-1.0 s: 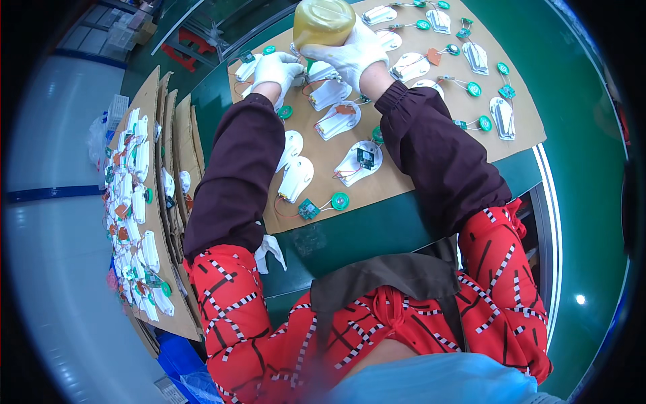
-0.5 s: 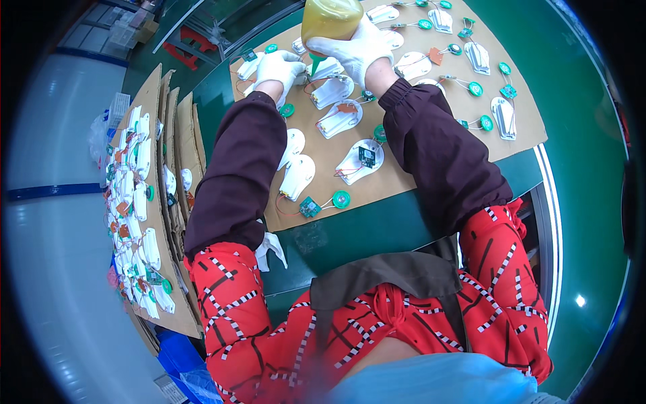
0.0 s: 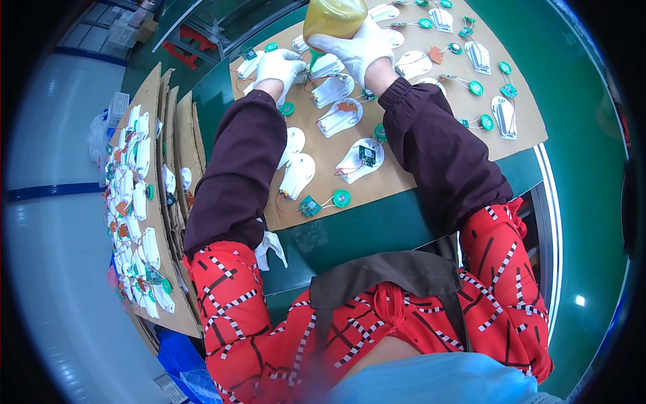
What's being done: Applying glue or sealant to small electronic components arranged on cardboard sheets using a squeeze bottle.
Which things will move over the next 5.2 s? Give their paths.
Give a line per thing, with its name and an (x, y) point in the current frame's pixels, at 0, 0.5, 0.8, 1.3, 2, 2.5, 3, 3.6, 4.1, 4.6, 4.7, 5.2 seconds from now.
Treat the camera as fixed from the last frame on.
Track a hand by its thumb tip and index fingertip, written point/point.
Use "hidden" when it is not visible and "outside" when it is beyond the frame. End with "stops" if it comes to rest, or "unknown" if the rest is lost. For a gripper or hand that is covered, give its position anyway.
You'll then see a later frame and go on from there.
yellow glue squeeze bottle with green nozzle: (334, 19) (331, 20) (332, 18) (346, 4) outside outside outside outside outside (305, 0) stops
left hand: (304, 65)/(303, 60) (303, 64)/(302, 61) (304, 64)/(302, 61) (303, 64)/(304, 60) (294, 64)/(290, 59) (304, 43)/(297, 40) (298, 42)/(294, 39) (295, 46)/(293, 44) stops
right hand: (311, 43)/(326, 19) (309, 45)/(327, 18) (310, 44)/(327, 17) outside unknown

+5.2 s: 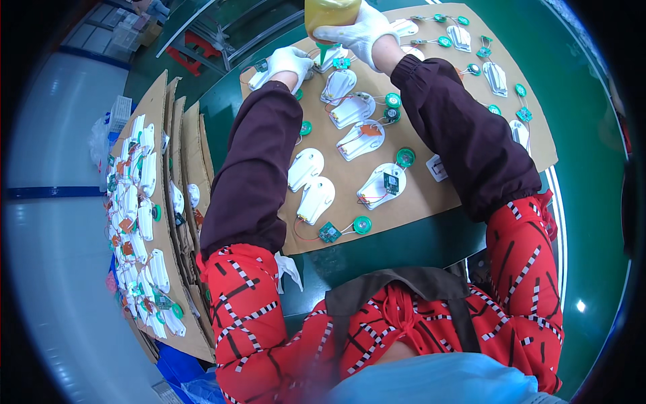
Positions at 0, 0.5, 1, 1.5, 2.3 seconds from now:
yellow glue squeeze bottle with green nozzle: (332, 14) (338, 12) (332, 15) (337, 17) (531, 76)
left hand: (311, 61)/(310, 59) (313, 62)/(311, 60) (311, 63)/(310, 60) (310, 63)/(310, 60) (304, 53)/(296, 39)
right hand: (314, 32)/outside (317, 30)/(330, 2) (314, 31)/outside (317, 35)/(334, 1) (539, 76)/(520, 60)

